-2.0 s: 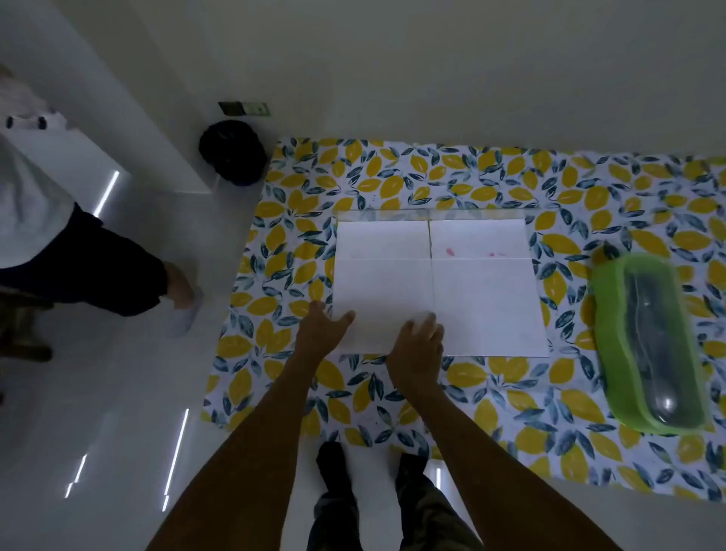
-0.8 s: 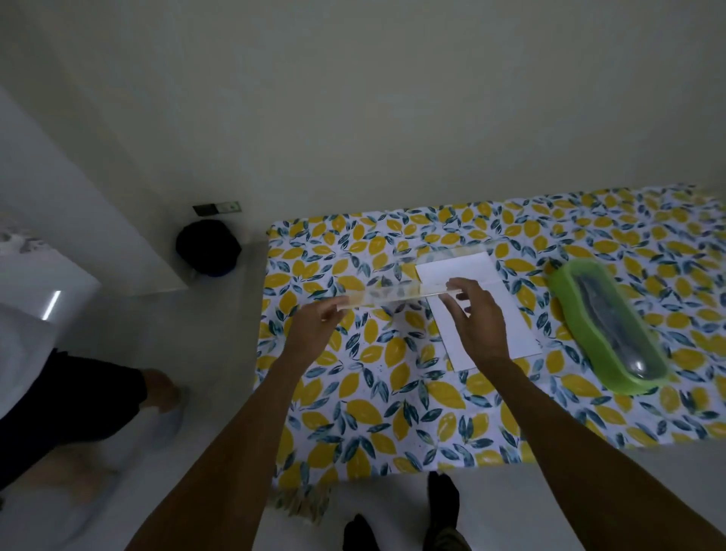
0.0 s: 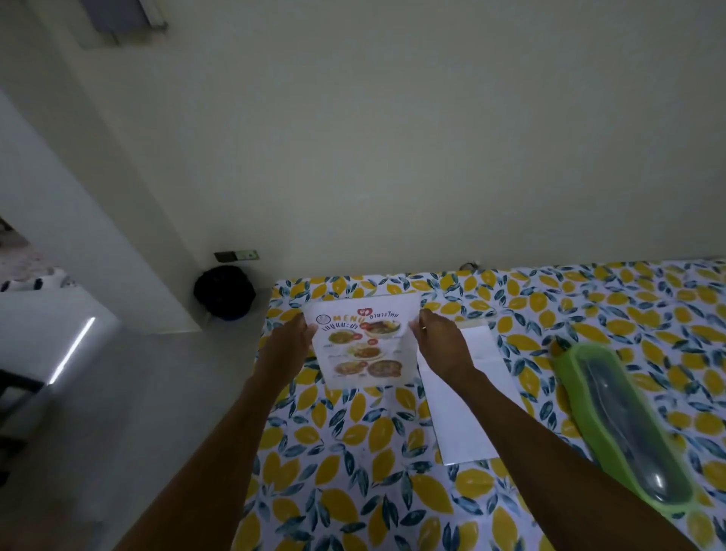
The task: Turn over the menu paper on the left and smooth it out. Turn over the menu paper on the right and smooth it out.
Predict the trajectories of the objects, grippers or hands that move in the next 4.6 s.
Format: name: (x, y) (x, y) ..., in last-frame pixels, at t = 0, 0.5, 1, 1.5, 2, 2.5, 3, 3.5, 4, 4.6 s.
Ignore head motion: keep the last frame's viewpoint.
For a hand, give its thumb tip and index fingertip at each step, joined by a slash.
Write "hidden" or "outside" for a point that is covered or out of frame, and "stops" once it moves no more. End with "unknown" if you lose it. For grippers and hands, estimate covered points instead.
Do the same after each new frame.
Chinese food menu in clear stand: (471, 392) (471, 392) (471, 392) (471, 392) (471, 392) (471, 392) (484, 394) (517, 437) (519, 394) (499, 361)
left hand: (315, 322)/(305, 334) (341, 338)/(307, 318) (334, 358)/(304, 338) (404, 419)/(379, 387) (460, 424)/(432, 394) (473, 437)/(442, 414) (437, 447)/(447, 420) (460, 465)/(462, 442) (466, 366)/(450, 376) (454, 376)/(436, 350)
right hand: (414, 322)/(422, 331) (409, 336)/(418, 310) (429, 351)/(441, 328) (500, 427)/(518, 401) (529, 426)/(535, 401) (527, 428)/(527, 411) (564, 444)/(539, 413) (605, 473)/(591, 454) (601, 373)/(597, 385) (548, 376)/(556, 359)

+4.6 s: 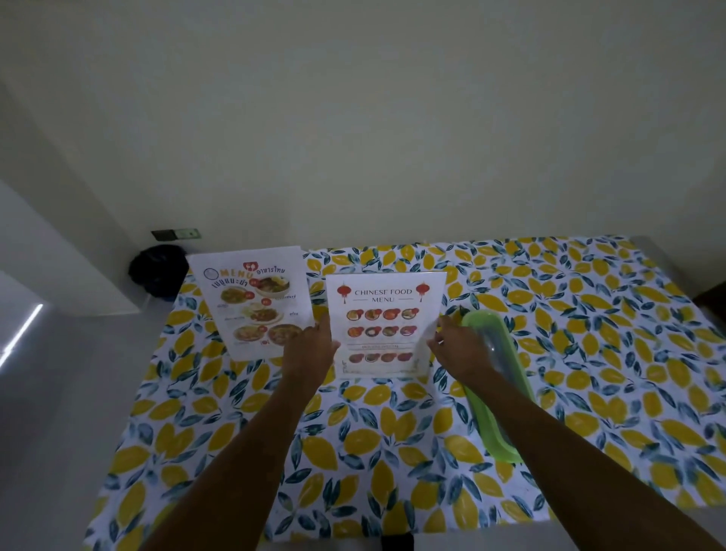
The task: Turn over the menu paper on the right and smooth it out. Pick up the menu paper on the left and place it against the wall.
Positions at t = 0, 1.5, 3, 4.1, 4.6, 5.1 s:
Thai food menu in clear stand: (256, 306) (256, 306) (256, 306) (235, 270) (213, 216) (210, 221)
Chinese food menu in clear stand: (385, 326) (389, 298) stops
left hand: (340, 341)/(323, 317) (351, 318)/(324, 305) (238, 366)/(207, 358) (203, 305)/(184, 297) (184, 245)/(169, 237) (185, 248)/(172, 243)
right hand: (428, 339)/(439, 324) (429, 323)/(444, 304) (299, 354)/(319, 328) (278, 293)/(291, 295) (251, 237)/(265, 236) (248, 238)/(260, 237)

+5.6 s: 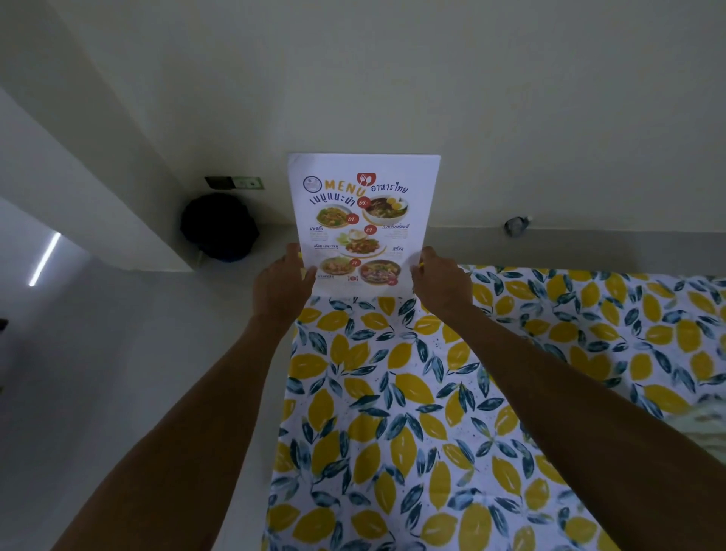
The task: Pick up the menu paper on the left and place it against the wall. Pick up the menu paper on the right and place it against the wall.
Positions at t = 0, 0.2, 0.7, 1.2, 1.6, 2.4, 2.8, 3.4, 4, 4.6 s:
Chinese food menu in clear stand: (701, 425) (701, 425) (701, 425) (701, 425) (701, 425) (701, 425) (697, 410) outside outside outside
left hand: (314, 269)/(299, 257) (315, 271)/(295, 257) (348, 308)/(308, 293) (433, 419)/(376, 374) outside/(541, 493) (633, 493)/(560, 441) (611, 437)/(583, 417) outside outside outside
right hand: (416, 264)/(427, 261) (413, 267)/(426, 261) (426, 306)/(445, 274) (484, 435)/(490, 373) outside/(675, 528) outside outside outside outside outside

